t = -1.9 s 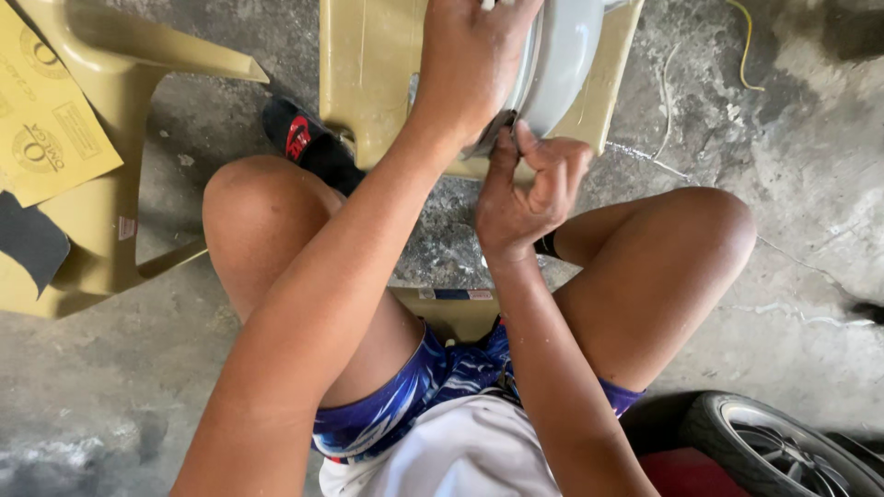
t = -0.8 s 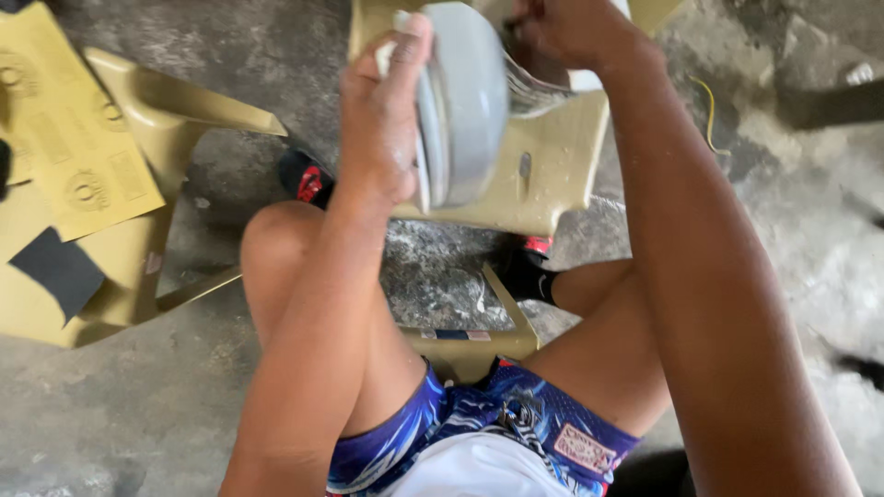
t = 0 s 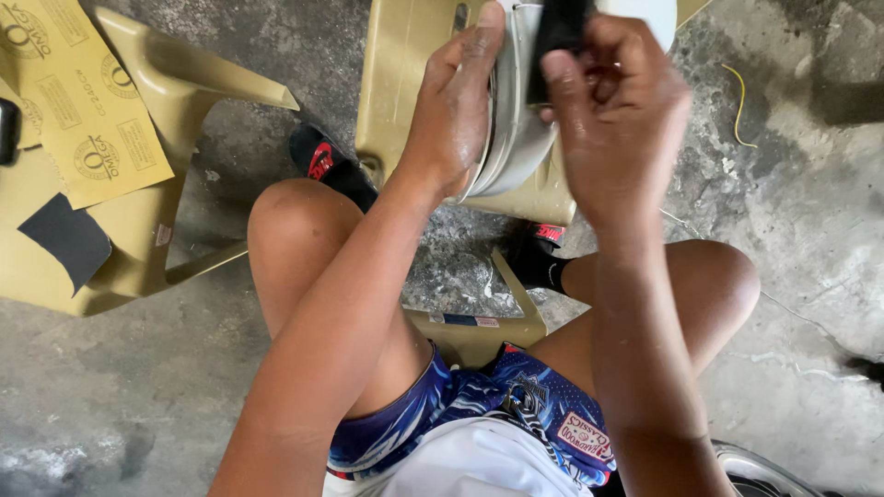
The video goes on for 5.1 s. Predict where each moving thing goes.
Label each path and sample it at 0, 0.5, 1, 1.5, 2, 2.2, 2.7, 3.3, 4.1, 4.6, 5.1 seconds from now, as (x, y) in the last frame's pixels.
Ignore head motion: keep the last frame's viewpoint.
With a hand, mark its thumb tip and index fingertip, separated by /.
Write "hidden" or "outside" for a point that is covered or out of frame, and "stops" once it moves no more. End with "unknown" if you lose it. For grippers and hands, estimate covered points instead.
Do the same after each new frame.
grey plastic mirror cover: (517, 110) (522, 75) (530, 76) (538, 79) (533, 87) (518, 97) (513, 120) (501, 223) (508, 239) (509, 232) (516, 229)
small folded black sandpaper: (559, 41) (510, 131) (510, 119) (520, 98) (512, 117) (473, 187) (487, 208) (517, 269) (523, 227) (519, 231) (534, 216)
left hand: (487, 21)/(535, 49) (477, 9)/(488, 69) (485, 13)/(498, 64) (484, 32)/(486, 66) (482, 35)/(481, 67) (481, 28)/(480, 69) (499, 143)/(473, 167) (477, 167)/(470, 202) (517, 149)/(509, 193) (529, 130)/(532, 175) (534, 133)/(549, 152)
right hand: (552, 52)/(572, 32) (502, 128)/(524, 119) (505, 131)/(516, 140) (512, 116)/(524, 122) (508, 146)/(519, 150) (471, 183)/(486, 188) (484, 210)/(494, 205) (521, 274)/(520, 257) (530, 233)/(520, 221) (543, 221)/(523, 221) (546, 219)/(525, 216)

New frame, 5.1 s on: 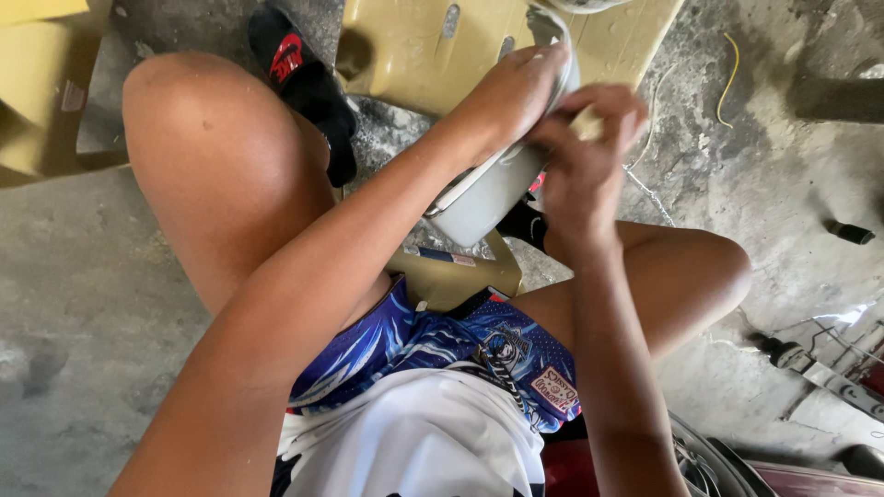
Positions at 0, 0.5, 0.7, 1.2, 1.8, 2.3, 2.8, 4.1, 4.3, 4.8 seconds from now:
grey plastic mirror cover: (514, 159) (526, 154) (520, 157) (515, 161) (514, 159) (520, 158) (529, 158) (521, 152) (508, 158) (533, 137)
small folded black sandpaper: (543, 140) (563, 124) (552, 125) (554, 127) (541, 134) (562, 121) (577, 101) (541, 137) (525, 152) (621, 146)
left hand: (557, 44)/(564, 74) (550, 48)/(565, 82) (551, 44)/(557, 79) (559, 56)/(559, 107) (563, 47)/(553, 99) (562, 52)/(560, 104) (559, 58)/(554, 93) (559, 46)/(551, 93) (566, 49)/(558, 104) (551, 33)/(540, 67)
right hand: (554, 147)/(535, 138) (555, 155)/(534, 137) (547, 168)/(519, 156) (551, 158)/(538, 151) (556, 158)/(538, 152) (562, 153)/(541, 143) (565, 152)/(541, 140) (552, 153)/(526, 150) (557, 164)/(529, 160) (635, 150)/(643, 136)

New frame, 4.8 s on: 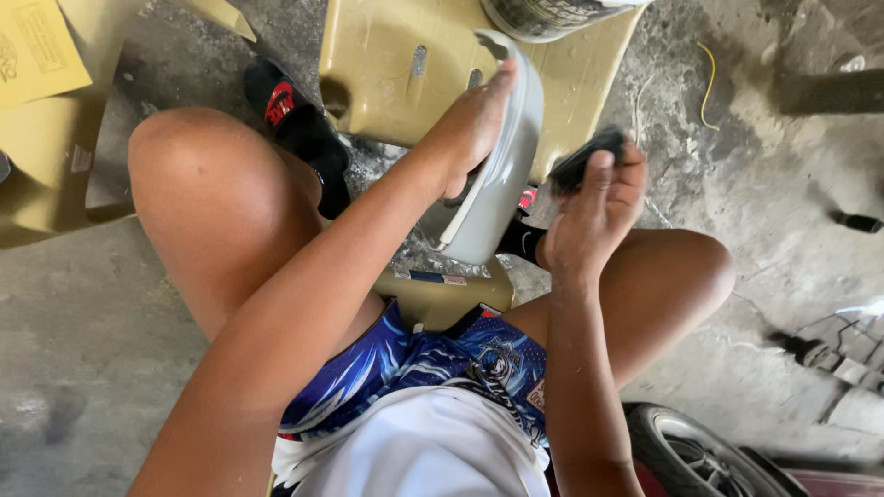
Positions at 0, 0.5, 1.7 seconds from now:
small folded black sandpaper: (584, 162) (510, 189) (524, 168)
left hand: (508, 64)/(508, 94) (493, 70)/(526, 98) (479, 68)/(507, 118)
right hand: (597, 164)/(605, 150) (514, 189)/(547, 163) (506, 191)/(513, 191)

